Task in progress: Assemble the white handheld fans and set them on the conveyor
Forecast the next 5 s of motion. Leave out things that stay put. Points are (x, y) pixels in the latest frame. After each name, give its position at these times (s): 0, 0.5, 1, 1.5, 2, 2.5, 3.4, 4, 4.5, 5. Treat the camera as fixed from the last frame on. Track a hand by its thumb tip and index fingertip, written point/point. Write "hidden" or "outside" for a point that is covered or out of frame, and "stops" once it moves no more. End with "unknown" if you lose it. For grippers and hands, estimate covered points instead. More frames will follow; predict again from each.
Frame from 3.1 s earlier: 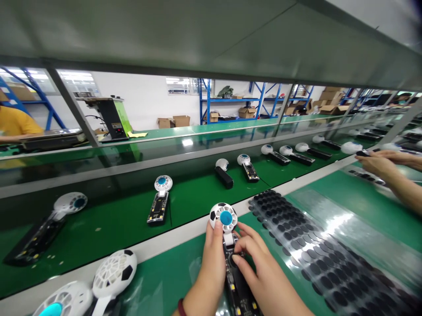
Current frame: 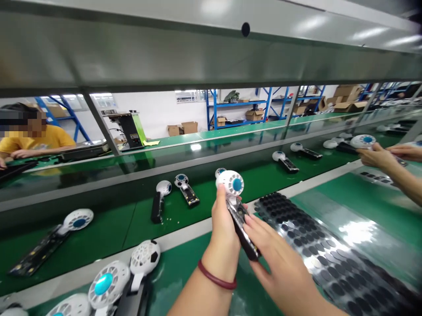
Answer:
white handheld fan with black handle: (237, 211) (218, 248) (221, 250) (220, 246) (220, 245) (219, 245) (193, 201) (190, 187) stops
white handheld fan with black handle: (221, 174) (221, 174) (221, 174) (221, 174) (221, 174) (221, 174) (263, 168) (230, 205) (230, 256) (230, 252)
left hand: (219, 186)/(238, 195) (198, 214)/(220, 224) (202, 217)/(229, 235) (204, 218)/(225, 236) (204, 219)/(224, 234) (204, 218)/(228, 230) (198, 199)/(191, 194) (216, 184)/(224, 187) (219, 222)/(236, 239) unknown

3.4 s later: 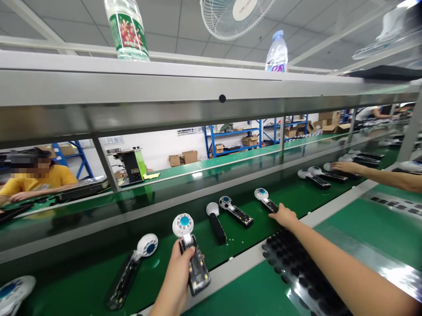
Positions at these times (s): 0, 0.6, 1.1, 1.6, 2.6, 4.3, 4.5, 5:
white handheld fan with black handle: (191, 250) (186, 232) stops
white handheld fan with black handle: (266, 200) (227, 259) outside outside outside (227, 219) stops
white handheld fan with black handle: (216, 221) (216, 221) (216, 221) (216, 221) (216, 221) outside outside outside
left hand: (197, 245)/(190, 237) (215, 226)/(225, 228) (222, 279)/(246, 304) unknown
right hand: (271, 207)/(274, 204) (258, 298)/(254, 268) unknown

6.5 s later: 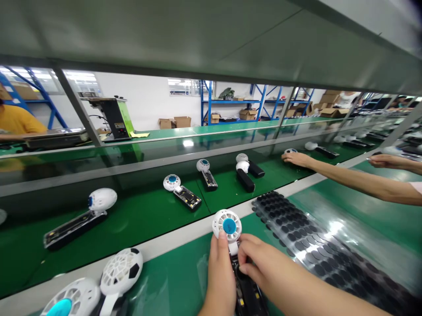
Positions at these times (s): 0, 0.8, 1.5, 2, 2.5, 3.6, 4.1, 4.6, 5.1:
white handheld fan with black handle: (234, 256) (227, 232) (248, 167) stops
white handheld fan with black handle: (244, 176) (255, 170) (255, 183) (231, 260) (232, 262) (231, 258) (232, 258) (230, 244) (192, 204)
white handheld fan with black handle: (181, 190) (181, 190) (181, 190) (181, 190) (181, 190) (181, 190) (181, 190) (181, 190) (254, 169)
left hand: (223, 230)/(232, 230) (228, 234)/(204, 219) (208, 170)/(202, 170) (207, 218)/(233, 234) (213, 227)/(228, 234) (214, 228)/(222, 226) (213, 228)/(223, 227) (238, 244)/(216, 224) unknown
right hand: (249, 267)/(244, 269) (258, 186)/(259, 178) (262, 213)/(253, 191) unknown

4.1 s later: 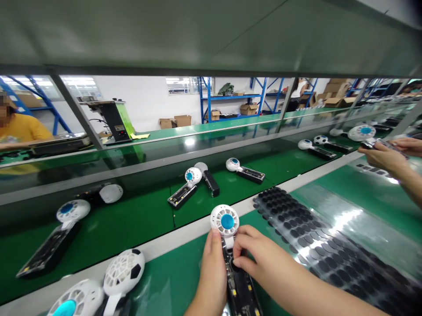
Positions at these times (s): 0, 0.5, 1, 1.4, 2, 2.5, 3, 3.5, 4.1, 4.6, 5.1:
white handheld fan with black handle: (232, 256) (231, 242) (192, 204) (170, 182) (185, 179) stops
white handheld fan with black handle: (244, 170) (244, 170) (256, 164) (267, 157) (237, 278) (243, 279) (249, 279) (244, 264) (245, 259) (250, 246) (164, 180)
left hand: (214, 227)/(224, 225) (239, 242)/(217, 222) unknown
right hand: (242, 260)/(238, 263) (260, 192)/(257, 186) (262, 171)/(264, 169) (267, 174)/(269, 175) unknown

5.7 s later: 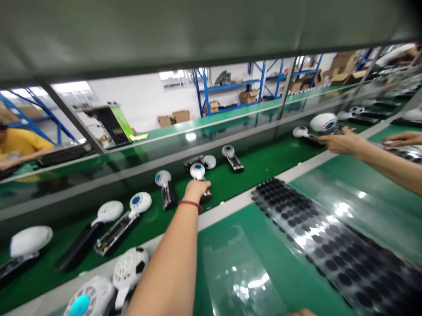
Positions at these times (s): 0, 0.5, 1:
white handheld fan with black handle: (200, 179) (249, 247) (249, 247)
left hand: (209, 181)/(207, 182) (242, 239)/(252, 241) (235, 238)/(236, 231)

